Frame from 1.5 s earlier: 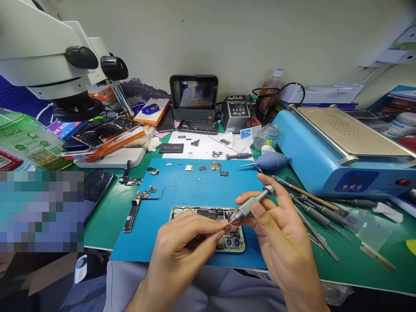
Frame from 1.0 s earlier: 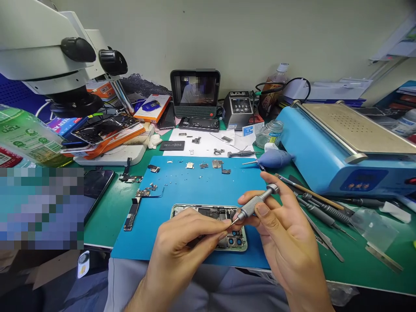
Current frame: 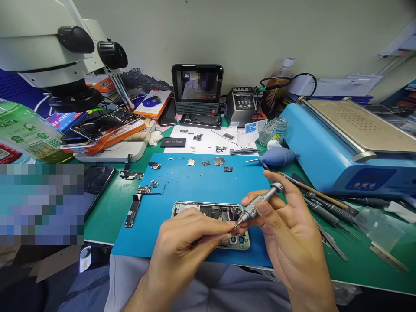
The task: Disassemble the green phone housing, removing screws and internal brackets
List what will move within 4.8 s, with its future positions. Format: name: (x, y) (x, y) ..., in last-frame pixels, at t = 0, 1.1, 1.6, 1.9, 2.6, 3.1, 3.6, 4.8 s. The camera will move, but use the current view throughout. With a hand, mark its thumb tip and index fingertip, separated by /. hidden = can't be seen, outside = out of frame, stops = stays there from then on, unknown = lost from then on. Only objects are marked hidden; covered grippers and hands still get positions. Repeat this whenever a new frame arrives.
left hand: (226, 228)/(239, 228) (229, 235)/(240, 232) stops

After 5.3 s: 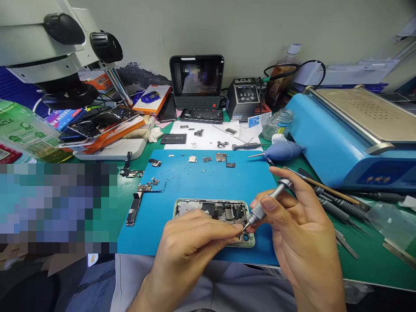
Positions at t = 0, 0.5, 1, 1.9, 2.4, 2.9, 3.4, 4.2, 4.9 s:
left hand: (233, 234)/(248, 229) (234, 237)/(247, 232) (233, 237)/(247, 232) (237, 235)/(247, 231) (242, 238)/(243, 232) (241, 235)/(243, 230) (238, 241)/(245, 235) (239, 240)/(245, 235) (239, 244)/(245, 238)
right hand: (263, 191)/(270, 168) (262, 192)/(271, 167) (262, 193)/(272, 168) (269, 196)/(282, 171) (270, 203)/(286, 173) (269, 202)/(286, 172) (267, 202)/(280, 171) (268, 205)/(277, 172) (267, 203)/(277, 171)

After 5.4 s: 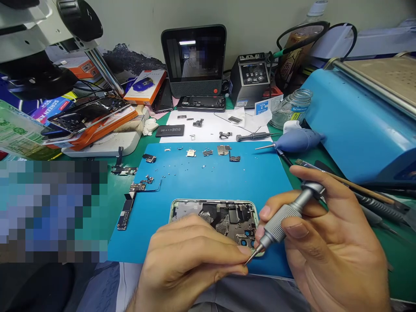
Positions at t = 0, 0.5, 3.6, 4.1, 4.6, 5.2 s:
silver precision screwdriver: (284, 221) (284, 221) (302, 199) stops
dark gray precision screwdriver: (373, 218) (373, 218) hidden (386, 214) (374, 216) (275, 207)
left hand: (250, 265)/(256, 255) (250, 264)/(265, 257) unknown
right hand: (286, 211)/(296, 168) (285, 213)/(299, 168) (319, 213)/(298, 178) (386, 206)/(368, 200) (383, 212)/outside (293, 199)/(302, 163)

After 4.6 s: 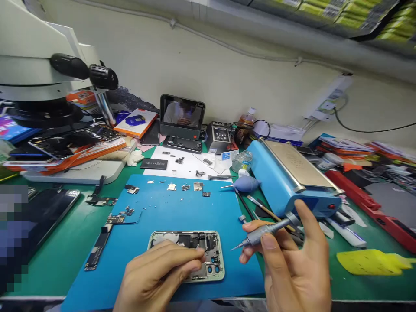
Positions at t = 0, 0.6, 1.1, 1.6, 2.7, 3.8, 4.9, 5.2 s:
dark gray precision screwdriver: (263, 232) (224, 232) (221, 234) (232, 230) (229, 226) hidden hidden (224, 227)
left hand: (193, 265)/(203, 262) (195, 260)/(206, 248) (196, 267)/(208, 256) (206, 266)/(208, 242) (210, 255)/(211, 242) (208, 251)/(210, 241) stops
right hand: (264, 229)/(281, 205) (231, 225)/(237, 202) (227, 225)/(233, 202) (240, 220)/(243, 199) (218, 231)/(227, 204) unknown

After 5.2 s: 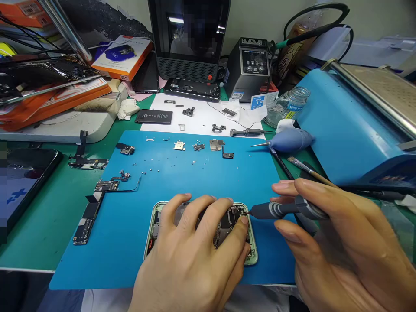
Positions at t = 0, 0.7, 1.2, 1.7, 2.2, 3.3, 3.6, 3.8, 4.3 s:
silver precision screwdriver: (287, 193) (287, 193) (287, 193) (287, 193) (287, 193) (287, 193) (308, 201) (310, 197) (272, 184)
dark gray precision screwdriver: (284, 209) (289, 207) (317, 210) (337, 218) (353, 217) (312, 229) (318, 229) stops
left hand: (246, 233)/(248, 219) (238, 236)/(249, 219) (235, 215)/(237, 213) (226, 214)/(238, 214) (241, 221)/(241, 224) (214, 184)/(223, 183) (207, 181)/(217, 183) (199, 178)/(212, 180) (182, 236)/(187, 208)
right hand: (273, 213)/(303, 182) (280, 216)/(321, 178) (288, 208)/(343, 162) (305, 212)/(350, 167) (319, 207)/(355, 166) (298, 220)/(288, 197) (318, 200)/(311, 197) (322, 192)/(312, 182) (306, 185)/(310, 144)

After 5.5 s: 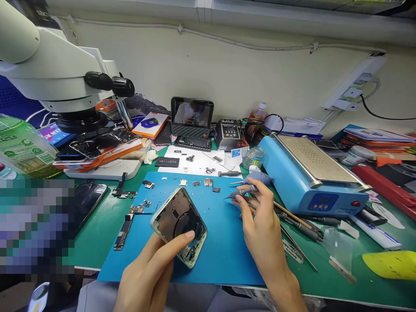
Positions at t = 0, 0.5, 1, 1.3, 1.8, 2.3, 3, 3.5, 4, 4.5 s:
green phone housing: (179, 226) (174, 218) (174, 223) (173, 223) (174, 223) (174, 223) (177, 222) (191, 212) (191, 207) (194, 204)
silver precision screwdriver: (241, 193) (218, 222) (212, 220) (212, 219) (210, 221) (210, 222) (219, 219) (219, 219) (208, 216) (202, 214)
left hand: (171, 249)/(188, 232) (187, 247)/(197, 234) (184, 248)/(195, 239) (183, 248)/(194, 235) (185, 250)/(196, 241) (186, 248)/(195, 245) (186, 248)/(192, 226) (176, 232)/(169, 198) (176, 227)/(174, 200) (176, 229)/(171, 194)
right hand: (241, 195)/(247, 180) (223, 210)/(227, 193) (218, 212)/(222, 193) (218, 211)/(222, 193) (216, 213)/(219, 193) (213, 213)/(218, 193) (226, 210)/(228, 191) (212, 225)/(222, 198) (204, 223)/(208, 196) (201, 219)/(202, 192)

